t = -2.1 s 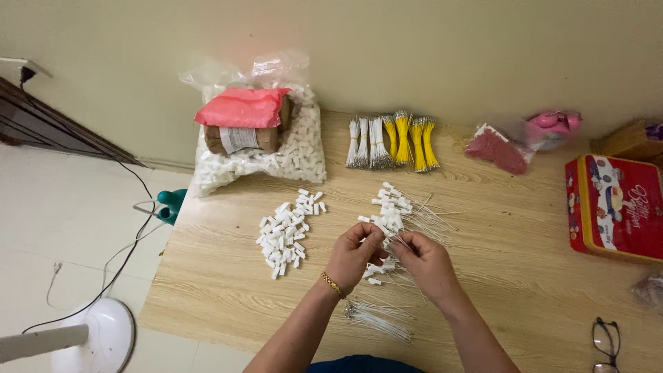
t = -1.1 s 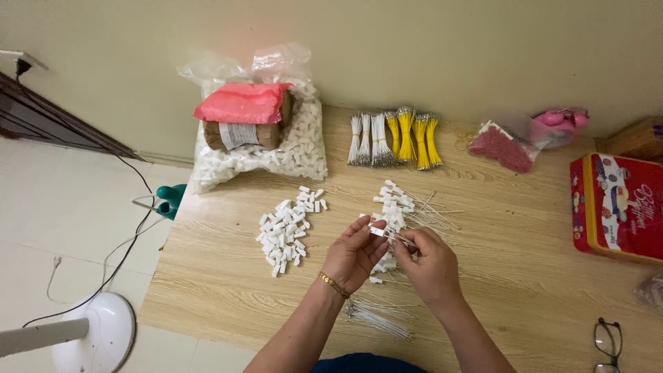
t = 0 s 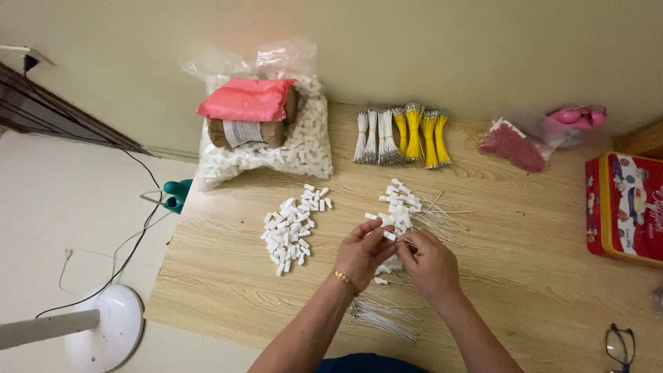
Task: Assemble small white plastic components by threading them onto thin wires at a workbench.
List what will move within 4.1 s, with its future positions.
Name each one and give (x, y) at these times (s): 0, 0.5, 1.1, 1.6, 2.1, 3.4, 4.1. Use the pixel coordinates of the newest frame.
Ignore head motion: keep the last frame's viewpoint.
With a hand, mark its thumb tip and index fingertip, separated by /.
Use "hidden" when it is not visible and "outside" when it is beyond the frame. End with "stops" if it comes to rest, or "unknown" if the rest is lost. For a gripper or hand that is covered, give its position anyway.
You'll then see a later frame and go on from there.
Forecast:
small white plastic connector: hidden hidden (375, 225) (392, 240) (385, 233) hidden hidden
small white plastic connector: hidden hidden (328, 198) (328, 198) (328, 198) (328, 198) (378, 215)
left hand: (379, 231)/(376, 222) (335, 209)/(328, 205) (372, 229)/(375, 218) (385, 236)/(389, 231) (373, 227)/(379, 223) (355, 214)/(349, 202) (375, 219)/(378, 209)
right hand: (403, 246)/(402, 245) (412, 247)/(413, 238) (399, 249)/(399, 242) (403, 248)/(402, 243) (402, 248)/(401, 248) (409, 253)/(401, 245) (407, 246)/(403, 239)

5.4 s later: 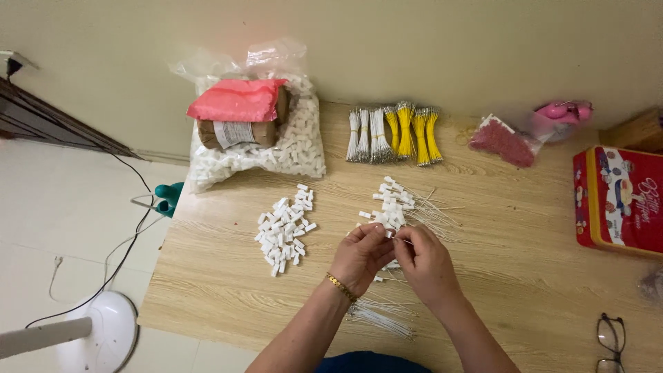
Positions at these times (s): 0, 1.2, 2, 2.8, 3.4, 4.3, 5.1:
bunch of thin white wires: hidden (364, 300) (374, 279) (395, 257) (405, 251) stops
small white plastic connector: hidden hidden hidden (379, 253) (382, 250) (369, 238) (375, 242)
left hand: (381, 229)/(382, 228) (329, 232)/(321, 230) (371, 243)/(375, 239) (379, 254)/(378, 252) (380, 250)/(381, 249) (361, 234)/(369, 227) (366, 237)/(364, 234)
right hand: (397, 244)/(397, 241) (364, 307)/(374, 306) (375, 282)/(372, 287) (390, 266)/(388, 264) (389, 257)/(390, 254) stops

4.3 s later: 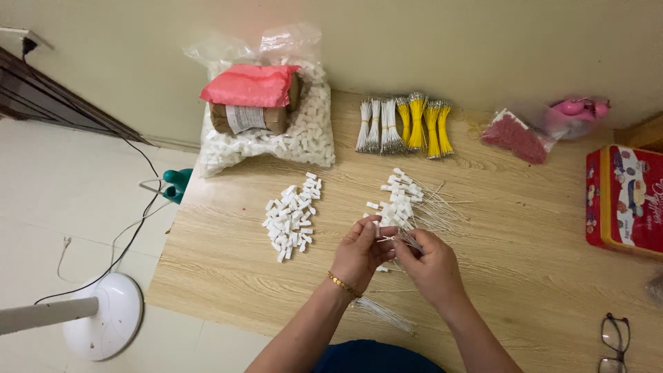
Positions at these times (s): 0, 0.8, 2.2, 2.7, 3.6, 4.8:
bunch of thin white wires: (407, 240) (407, 241) (413, 237) (425, 226) (489, 228) (413, 241)
small white plastic connector: hidden hidden hidden (362, 221) hidden (393, 230)
left hand: (368, 224)/(377, 218) (373, 227)/(371, 224) (308, 216)/(305, 209) (364, 226)/(363, 215) (413, 274)/(411, 268) (378, 237)/(384, 222)
right hand: (394, 248)/(397, 247) (398, 247)/(399, 243) (408, 246)/(408, 245) (422, 225)/(414, 226) (496, 211)/(489, 210) (404, 247)/(402, 236)

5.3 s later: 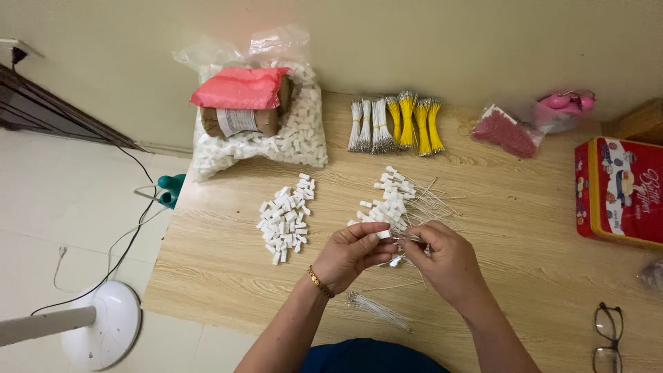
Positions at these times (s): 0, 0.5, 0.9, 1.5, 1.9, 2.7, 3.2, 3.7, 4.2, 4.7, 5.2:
left hand: (375, 236)/(385, 224) (375, 237)/(385, 227) (374, 233)/(384, 227) (376, 241)/(382, 236) (315, 223)/(310, 214) (386, 237)/(387, 233) (384, 236)/(386, 230) (380, 238)/(382, 227) (376, 231)/(382, 224) (375, 235)/(380, 229) (305, 224)/(307, 222)
right hand: (403, 246)/(406, 241) (405, 244)/(401, 240) (402, 248)/(399, 244) (402, 246)/(400, 251) (413, 237)/(412, 223) (400, 248)/(400, 242) (399, 243)/(397, 238) (409, 234)/(404, 237) (403, 237)/(400, 241) (397, 243)/(398, 254) (411, 235)/(408, 217)

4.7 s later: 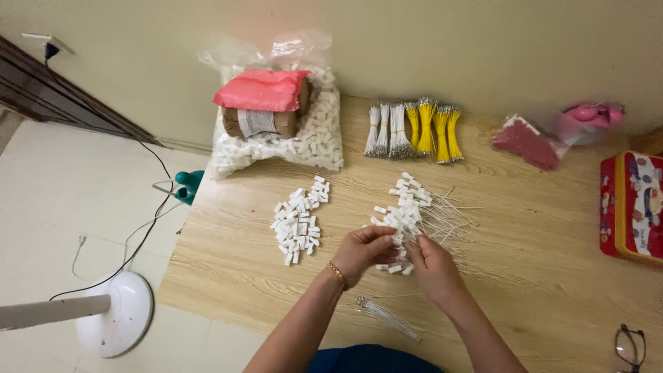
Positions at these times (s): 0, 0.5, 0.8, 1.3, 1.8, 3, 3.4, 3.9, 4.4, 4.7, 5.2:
bunch of thin white wires: (412, 242) (430, 236) (430, 237) (432, 242) (427, 242) (415, 245) (413, 248) (420, 239) (419, 234) (427, 241) (420, 244)
small white plastic connector: hidden hidden hidden (395, 223) (401, 236) (401, 240) hidden hidden hidden hidden hidden
left hand: (389, 239)/(394, 232) (317, 224)/(319, 222) (360, 220)/(363, 207) (390, 227)/(393, 213) (393, 237)/(399, 226) (395, 240)/(396, 237) (322, 234)/(323, 225) (317, 243)/(320, 235) (389, 235)/(391, 224) (390, 226)/(394, 212) (387, 227)/(391, 224)
right hand: (410, 247)/(411, 259) (426, 240)/(423, 222) (417, 241)/(415, 235) (416, 244)/(416, 234) (421, 247)/(421, 239) (411, 252)/(415, 256) (411, 252)/(407, 242) (414, 246)/(414, 247) (410, 242)/(408, 243) (417, 247)/(415, 244) (413, 250)/(414, 247)

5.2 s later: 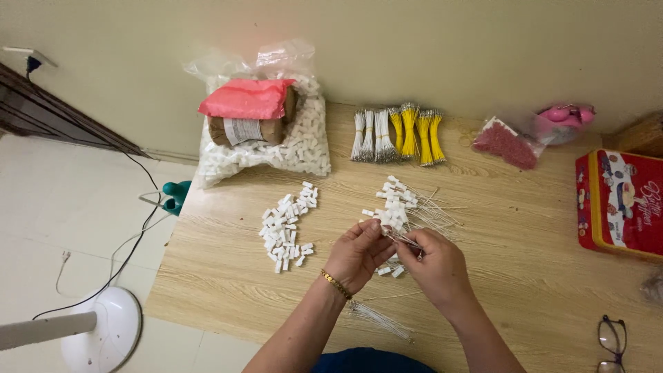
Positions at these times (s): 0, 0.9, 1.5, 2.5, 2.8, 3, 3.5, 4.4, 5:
bunch of thin white wires: (407, 241) (407, 239) (394, 245) (409, 238) (417, 241) (413, 240) (407, 243) (405, 245) (410, 243)
small white plastic connector: hidden hidden hidden hidden hidden hidden (376, 230) (384, 241) (387, 241)
left hand: (375, 227)/(378, 224) (378, 227)/(376, 230) (382, 239)/(376, 241) (334, 236)/(330, 231) (323, 239)/(321, 230) (324, 235)/(323, 229) (370, 227)/(374, 218) (377, 244)/(385, 236) (377, 243)/(384, 236)

